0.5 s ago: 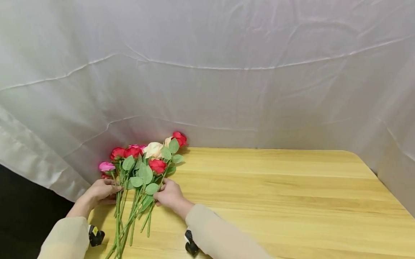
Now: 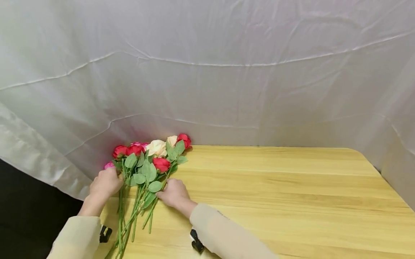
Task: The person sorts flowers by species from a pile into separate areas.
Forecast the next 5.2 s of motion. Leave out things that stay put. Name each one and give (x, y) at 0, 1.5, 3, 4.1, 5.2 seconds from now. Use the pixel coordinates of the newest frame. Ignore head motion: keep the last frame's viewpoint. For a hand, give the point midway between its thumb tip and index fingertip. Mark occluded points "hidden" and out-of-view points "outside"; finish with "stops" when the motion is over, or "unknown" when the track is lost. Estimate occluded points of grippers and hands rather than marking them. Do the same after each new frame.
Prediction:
red rose with long leafy stem: (169, 171) (172, 173) (190, 151) (275, 148) (343, 166)
cream rose with leafy stem: (171, 142) (171, 142) (171, 142) (188, 171) (188, 170)
right hand: (162, 191) (164, 193) (190, 187) (270, 180) (342, 198)

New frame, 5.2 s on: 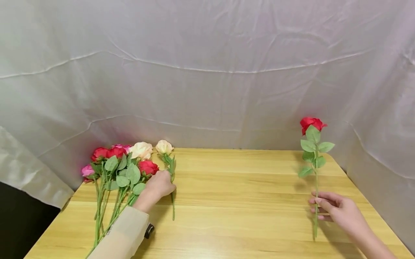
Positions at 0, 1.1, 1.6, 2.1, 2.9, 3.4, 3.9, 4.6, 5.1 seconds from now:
red rose with long leafy stem: (316, 165) hidden hidden (331, 184) stops
cream rose with leafy stem: (172, 173) (169, 173) (166, 174) (168, 173) (181, 160) (191, 152) (199, 149) (206, 153) (217, 151)
left hand: (171, 187) (168, 186) (164, 187) (169, 187) (189, 174) (201, 167) (210, 168) (215, 172) (213, 170)

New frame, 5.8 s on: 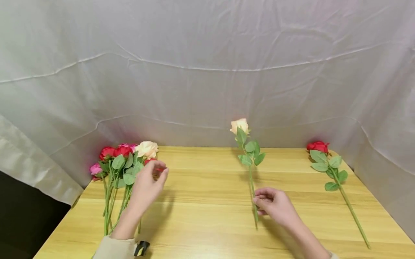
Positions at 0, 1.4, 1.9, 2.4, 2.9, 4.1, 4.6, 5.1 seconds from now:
cream rose with leafy stem: (249, 163) (263, 181) stops
red rose with leafy stem: hidden (138, 193) (138, 193) (138, 184) (145, 165) (198, 150) (209, 156) (212, 156)
left hand: (168, 169) (133, 204) (133, 204) (135, 195) (147, 174) (202, 155) (213, 161) (217, 161)
right hand: (255, 197) (271, 207) (271, 211) (269, 206) (258, 185) (209, 178) (215, 184) (220, 184)

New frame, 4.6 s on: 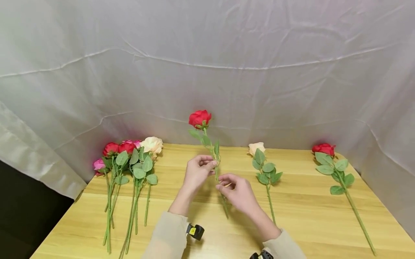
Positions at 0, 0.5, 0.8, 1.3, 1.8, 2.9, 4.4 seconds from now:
red rose with leafy stem: (213, 155) (217, 155) (228, 152) (255, 148) (289, 158) (329, 185) (323, 186)
left hand: (216, 160) (221, 160) (220, 160) (195, 160) (157, 169) (149, 194) (160, 188)
right hand: (219, 183) (223, 184) (231, 181) (254, 179) (289, 185) (335, 203) (332, 206)

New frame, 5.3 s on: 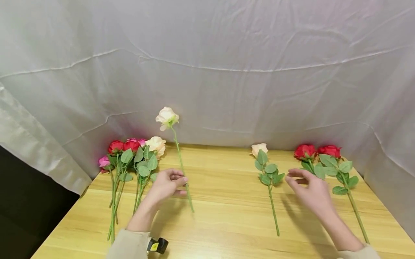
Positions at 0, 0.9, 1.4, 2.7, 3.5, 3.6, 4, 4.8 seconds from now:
cream rose with bare stem: (179, 151) (211, 134) (216, 138) (277, 155) (294, 187) (292, 188) (286, 189) (282, 189)
left hand: (188, 178) (226, 167) (229, 169) (177, 169) (144, 186) (144, 188) (140, 195) (138, 195)
right hand: (288, 173) (231, 181) (233, 186) (287, 206) (308, 226) (306, 226) (297, 224) (289, 225)

